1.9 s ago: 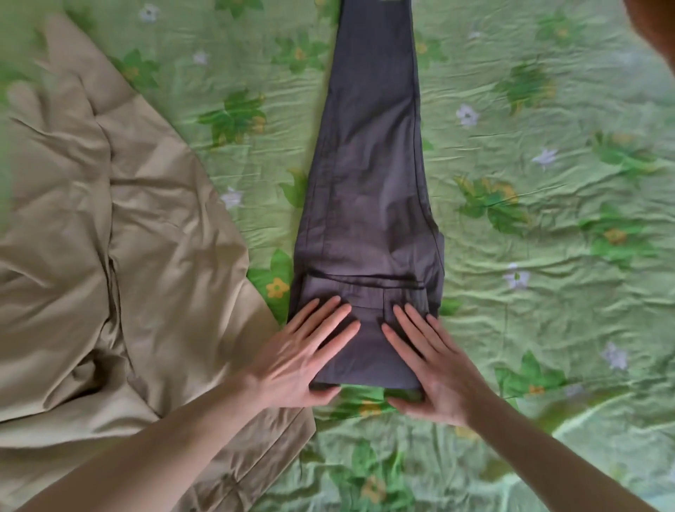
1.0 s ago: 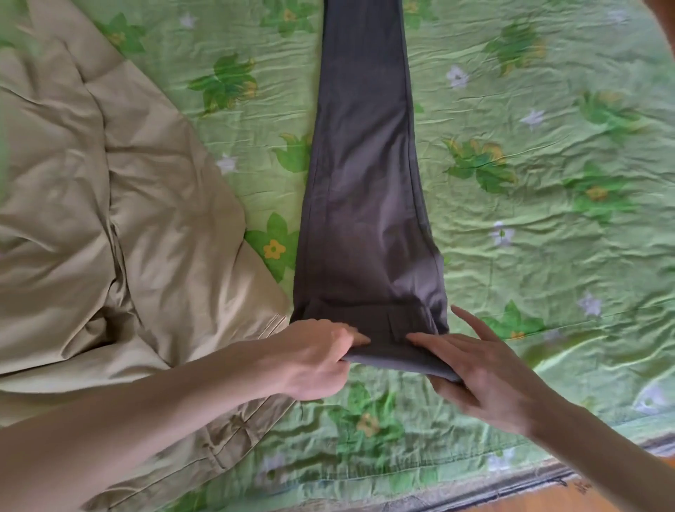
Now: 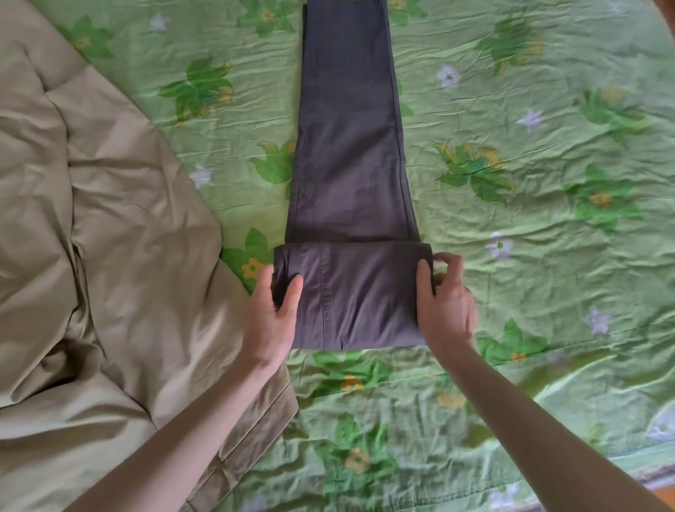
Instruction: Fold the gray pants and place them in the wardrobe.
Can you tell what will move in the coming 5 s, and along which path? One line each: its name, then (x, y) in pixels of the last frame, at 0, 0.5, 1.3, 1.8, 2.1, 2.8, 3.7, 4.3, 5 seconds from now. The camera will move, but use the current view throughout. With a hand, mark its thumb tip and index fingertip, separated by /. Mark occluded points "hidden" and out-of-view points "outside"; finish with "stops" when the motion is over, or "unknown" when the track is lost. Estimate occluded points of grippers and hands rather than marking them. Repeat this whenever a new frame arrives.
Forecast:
gray pants: (353, 241) (353, 240) (354, 243) (367, 301) (365, 276) (360, 245) (361, 248) (370, 319) (349, 286)
left hand: (298, 275)/(289, 276) (334, 302)/(330, 261) (302, 339)/(321, 282) (308, 348)/(312, 326) (296, 292)/(292, 299) (328, 289)/(322, 249) (334, 327)/(325, 258) (314, 344)/(328, 339) (295, 282)/(274, 272)
right hand: (425, 265)/(434, 261) (385, 302)/(397, 260) (397, 335)/(394, 289) (448, 365)/(448, 325) (456, 306)/(445, 293) (400, 280)/(410, 243) (411, 328)/(408, 267) (450, 352)/(456, 342) (412, 268)/(429, 241)

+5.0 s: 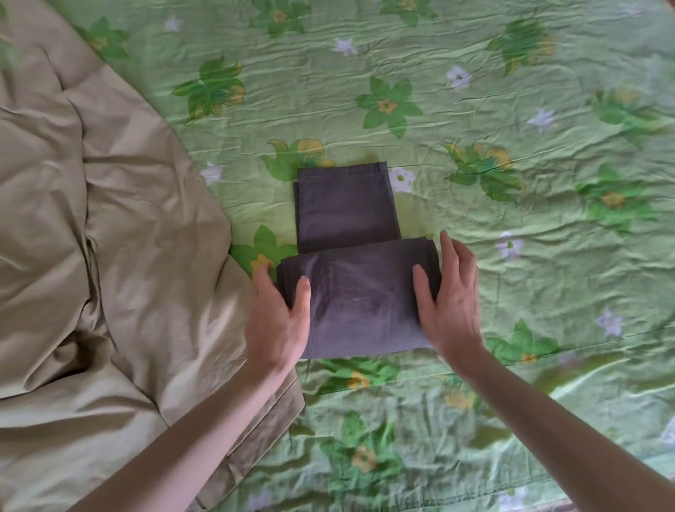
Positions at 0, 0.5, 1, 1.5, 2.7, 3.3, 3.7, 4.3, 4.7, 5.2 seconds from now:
gray pants: (356, 283) (359, 278) (359, 281) (365, 299) (353, 240) (358, 246) (356, 241) hidden hidden hidden
left hand: (303, 278)/(282, 268) (336, 298)/(327, 255) (320, 337)/(330, 273) (320, 351)/(326, 324) (327, 244)/(315, 208) (320, 223)/(292, 234) (317, 222)/(300, 207) unknown
right hand: (420, 266)/(437, 239) (383, 300)/(402, 259) (396, 356)/(393, 280) (430, 349)/(418, 301) (367, 236)/(379, 199) (386, 230)/(424, 214) (384, 245)/(409, 216) unknown

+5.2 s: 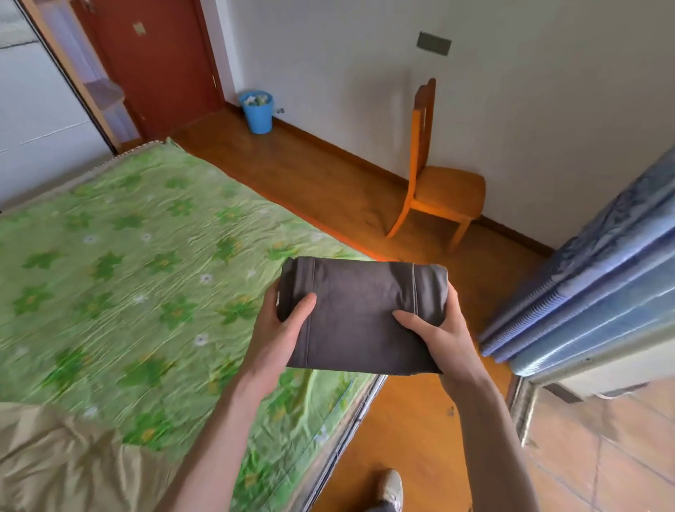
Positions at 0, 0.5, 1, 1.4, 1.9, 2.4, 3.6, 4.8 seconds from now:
gray pants: (362, 315) (502, 241) (504, 160) (491, 126) (488, 96) (456, 82) (304, 29) outside
left hand: (312, 293)/(301, 273) (459, 221)/(451, 213) (470, 144)/(466, 140) (465, 111)/(459, 108) (466, 87)/(455, 91) (441, 78)/(434, 87) (288, 29)/(283, 34) outside
right hand: (394, 311)/(421, 274) (536, 236)/(555, 208) (530, 154)/(548, 134) (514, 120)/(512, 122) (506, 85)/(499, 85) (469, 69)/(458, 69) (316, 19)/(308, 18) outside

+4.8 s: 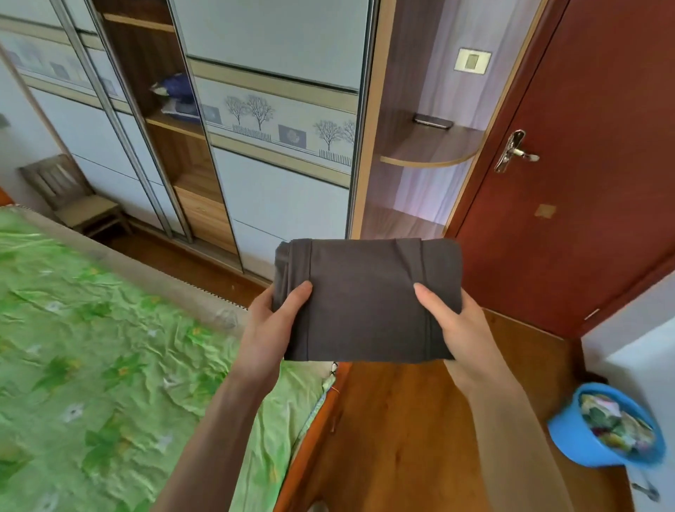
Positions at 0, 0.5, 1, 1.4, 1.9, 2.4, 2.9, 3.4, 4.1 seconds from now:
gray pants: (366, 300) (360, 205) (359, 160) (298, 160) (209, 130) (157, 116) (106, 94) (96, 76) (79, 15)
left hand: (308, 283)/(310, 280) (321, 192)/(321, 197) (329, 154)/(325, 162) (271, 156)/(266, 166) (178, 129)/(176, 135) (123, 113)/(123, 119) (72, 88)/(71, 94) (63, 68)/(64, 76) (41, 1)/(52, 11)
right hand: (419, 285)/(432, 272) (393, 187)/(402, 188) (380, 145)/(385, 143) (313, 139)/(310, 138) (221, 111)/(218, 111) (169, 96)/(168, 99) (117, 72)/(121, 81) (108, 61)/(111, 62) (91, 2)/(107, 10)

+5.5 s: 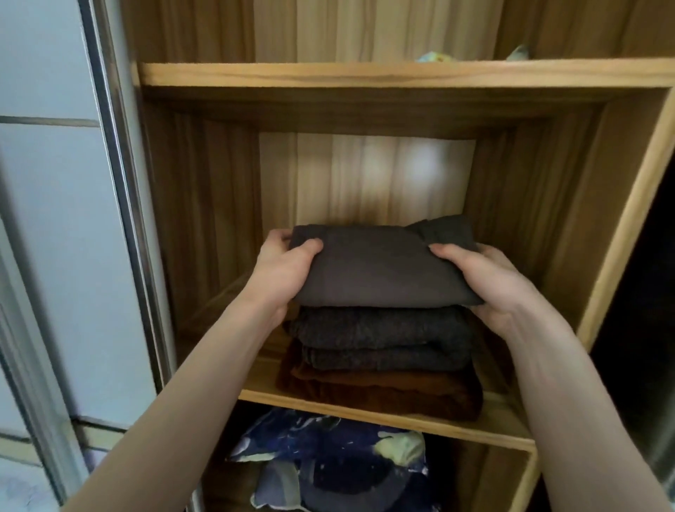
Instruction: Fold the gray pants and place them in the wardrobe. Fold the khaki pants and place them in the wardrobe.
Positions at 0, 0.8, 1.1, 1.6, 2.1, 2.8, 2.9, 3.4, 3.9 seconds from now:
gray pants: (382, 266) (382, 282) (360, 288) (360, 288) hidden hidden hidden hidden hidden
left hand: (319, 235)/(300, 228) (337, 260)/(332, 243) (310, 274)/(290, 248) outside unknown
right hand: (428, 244)/(435, 245) (425, 257)/(421, 244) (407, 262)/(402, 240) outside/(133, 433) unknown

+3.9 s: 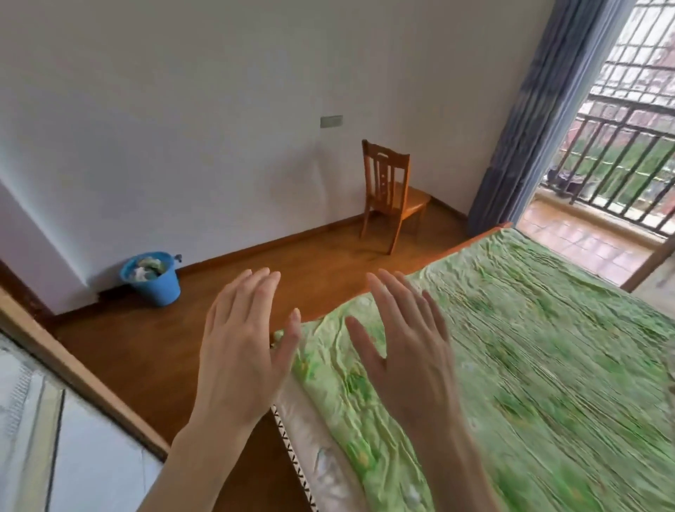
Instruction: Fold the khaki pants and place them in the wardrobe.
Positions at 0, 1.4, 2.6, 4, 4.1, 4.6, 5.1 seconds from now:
left hand: (293, 310)/(274, 277) (233, 138)/(233, 133) (355, 113)/(360, 111) (493, 108)/(498, 107) (505, 107)/(510, 105) (548, 105)/(553, 100) (589, 108)/(596, 104)
right hand: (353, 315)/(373, 276) (263, 142)/(278, 135) (369, 117)/(384, 115) (503, 111)/(517, 110) (515, 109)/(529, 108) (557, 108)/(571, 110) (599, 111)/(614, 114)

